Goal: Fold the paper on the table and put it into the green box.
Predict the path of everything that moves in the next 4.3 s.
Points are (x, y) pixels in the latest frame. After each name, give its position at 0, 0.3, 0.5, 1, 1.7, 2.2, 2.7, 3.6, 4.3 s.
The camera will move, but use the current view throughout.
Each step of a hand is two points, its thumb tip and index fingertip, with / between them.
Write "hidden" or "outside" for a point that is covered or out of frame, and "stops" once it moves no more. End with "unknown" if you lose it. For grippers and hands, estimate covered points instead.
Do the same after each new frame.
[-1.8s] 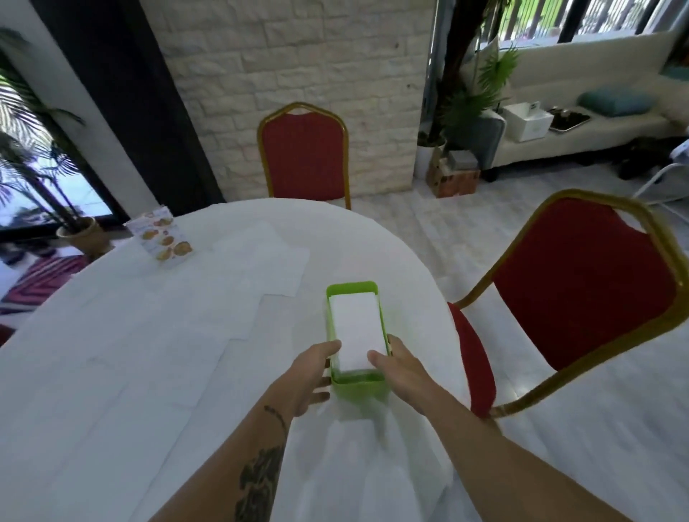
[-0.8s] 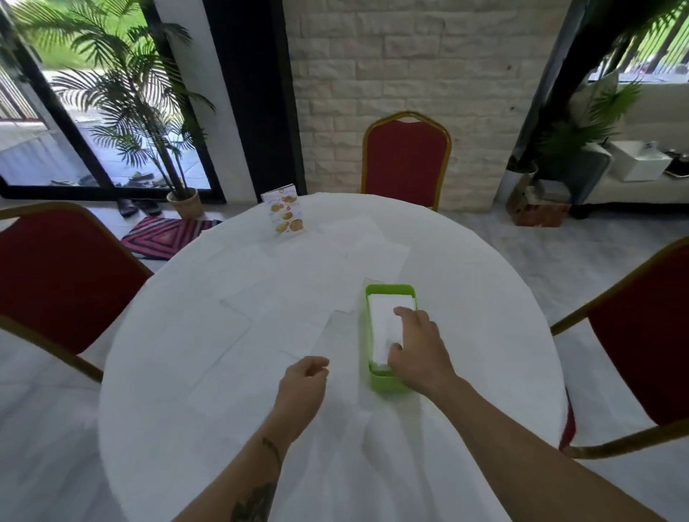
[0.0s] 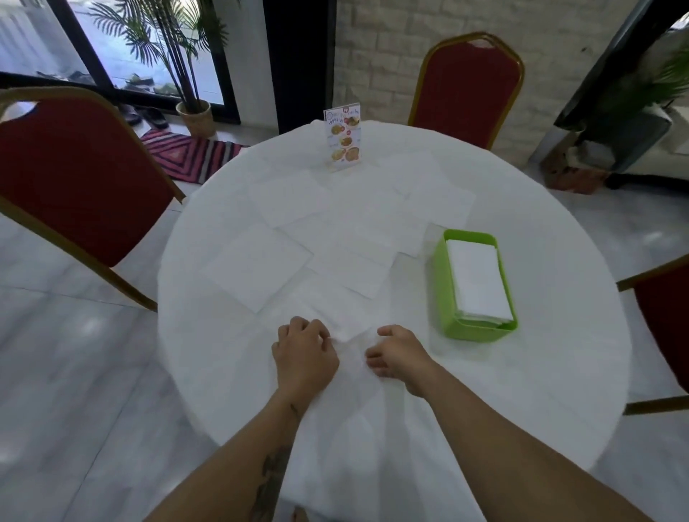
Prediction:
white paper napkin: (338, 310) (351, 319) (361, 333) (326, 350) (326, 346) (413, 265) (479, 275) stops
left hand: (323, 339)/(327, 339) (355, 354)/(359, 352) (346, 356)/(355, 355) (286, 348)/(297, 337) (302, 368)/(314, 344) (379, 298)/(377, 277) (456, 301)/(455, 277) (307, 283)/(312, 276) (247, 300)/(253, 298)
right hand: (378, 350)/(378, 333) (380, 331)/(382, 328) (387, 324)/(406, 302) (352, 380)/(340, 347) (340, 345)/(343, 349) (439, 279)/(435, 280) (507, 286)/(497, 274) (395, 286)/(387, 267) (335, 318)/(326, 308)

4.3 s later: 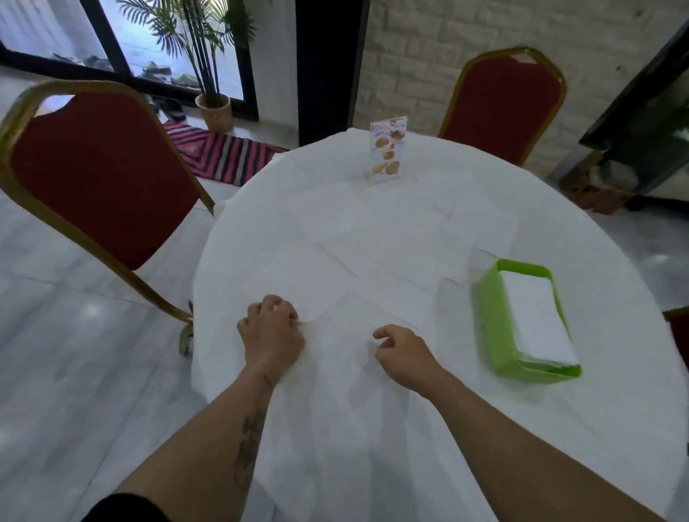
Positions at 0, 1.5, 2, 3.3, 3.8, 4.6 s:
white paper napkin: (299, 281) (368, 386) (411, 371) (557, 312) (552, 316) (552, 316)
left hand: (288, 322)/(294, 319) (334, 409)/(354, 376) (371, 367)/(384, 346) (516, 338)/(522, 317) (432, 322)/(433, 305) (386, 313)/(392, 310)
right hand: (385, 349)/(372, 336) (387, 388)/(393, 373) (424, 359)/(426, 370) (554, 342)/(544, 321) (489, 320)/(478, 297) (455, 348)/(454, 326)

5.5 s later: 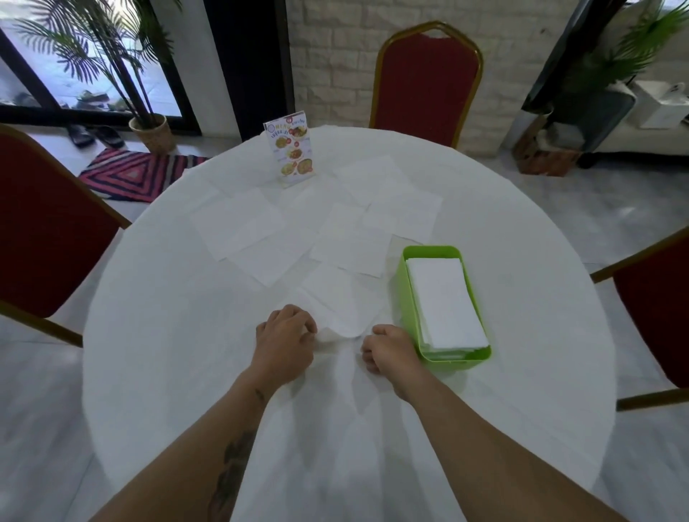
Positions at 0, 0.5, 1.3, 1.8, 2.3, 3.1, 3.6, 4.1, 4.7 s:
white paper napkin: (342, 301) (332, 340) (308, 383) (314, 403) (402, 335) (435, 281) (448, 298) stops
white paper napkin: (269, 255) (269, 255) (269, 255) (269, 255) (269, 255) (269, 255) (269, 255) (267, 258) (296, 286)
left hand: (304, 335)/(315, 333) (295, 384)/(303, 383) (268, 419)/(287, 388) (265, 417)/(289, 391) (351, 329)/(372, 309) (425, 321)/(415, 297) (331, 284)/(346, 277) (270, 287)/(268, 265) (271, 308)/(274, 310)
right hand: (369, 352)/(381, 336) (361, 337)/(388, 320) (326, 380)/(341, 358) (321, 394)/(318, 394) (418, 313)/(413, 312) (447, 319)/(443, 294) (385, 272)/(376, 251) (321, 303)/(319, 287) (333, 332)/(337, 321)

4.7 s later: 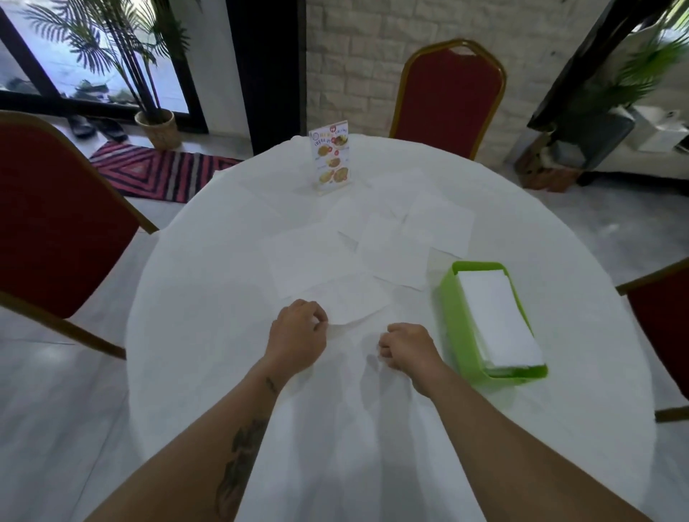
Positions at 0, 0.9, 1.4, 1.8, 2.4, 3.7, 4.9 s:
white paper napkin: (347, 299) (388, 350) (382, 373) (386, 376) (387, 372) (499, 309) (501, 319)
white paper napkin: (309, 257) (309, 257) (309, 257) (309, 257) (309, 257) (309, 257) (328, 292)
left hand: (321, 321)/(325, 322) (346, 396)/(357, 357) (334, 384)/(349, 361) (343, 404)/(367, 373) (357, 388)/(371, 366) (477, 340)/(485, 325) (319, 317)/(320, 303)
right hand: (386, 347)/(392, 337) (427, 365)/(432, 370) (396, 399)/(392, 386) (404, 384)/(418, 360) (410, 370)/(411, 375) (514, 349)/(505, 329) (369, 328)/(369, 320)

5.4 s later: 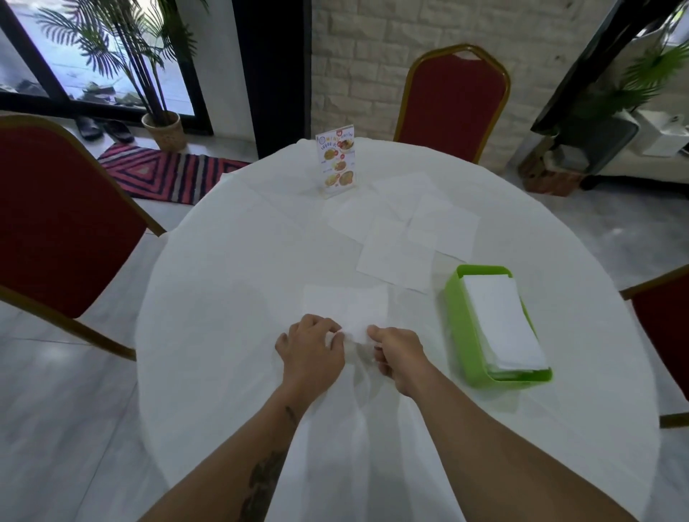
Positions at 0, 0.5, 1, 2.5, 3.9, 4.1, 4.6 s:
white paper napkin: (346, 314) (361, 349) (374, 356) (505, 317) stops
left hand: (338, 333)/(340, 333) (335, 354)/(347, 346) (341, 395)/(361, 362) (490, 343)/(497, 318) (362, 293)/(378, 288) (367, 286)/(370, 275) (367, 276)/(365, 258)
right hand: (369, 331)/(370, 341) (391, 369)/(376, 345) (388, 361)/(395, 347) (535, 331)/(520, 302) (420, 315)/(422, 296) (414, 311)/(420, 288) (409, 300)/(413, 280)

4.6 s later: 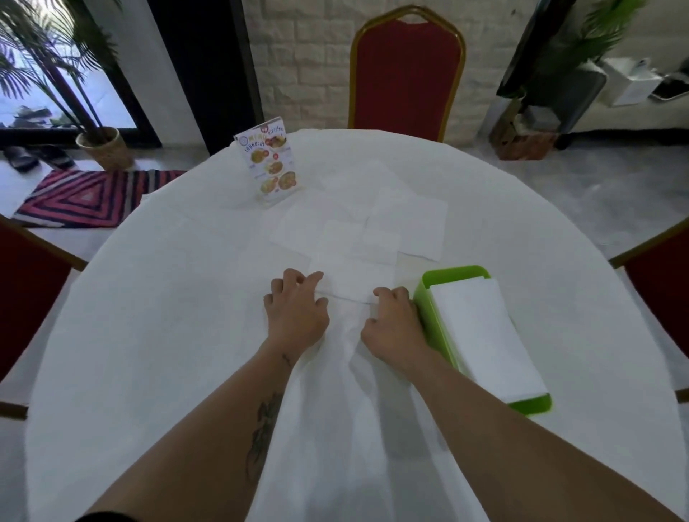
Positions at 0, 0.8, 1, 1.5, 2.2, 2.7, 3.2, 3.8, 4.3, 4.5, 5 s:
white paper napkin: (354, 264) (357, 306) (347, 328) (337, 392) (301, 426) (303, 446) (385, 375) (498, 342) (484, 326) (489, 333) (489, 333)
left hand: (321, 298)/(317, 275) (316, 357)/(327, 315) (308, 368)/(324, 353) (291, 439)/(314, 427) (246, 465)/(262, 434) (261, 486)/(286, 426) (332, 399)/(352, 361) (442, 377)/(457, 332) (456, 384)/(460, 338) (421, 358)/(437, 321) (307, 285)/(314, 264)
right hand: (371, 322)/(376, 294) (356, 360)/(357, 339) (349, 398)/(341, 375) (380, 395)/(394, 364) (333, 421)/(331, 399) (313, 416)/(318, 427) (415, 361)/(408, 369) (526, 338)/(503, 318) (492, 359)/(481, 345) (479, 335)/(464, 311) (363, 306)/(362, 279)

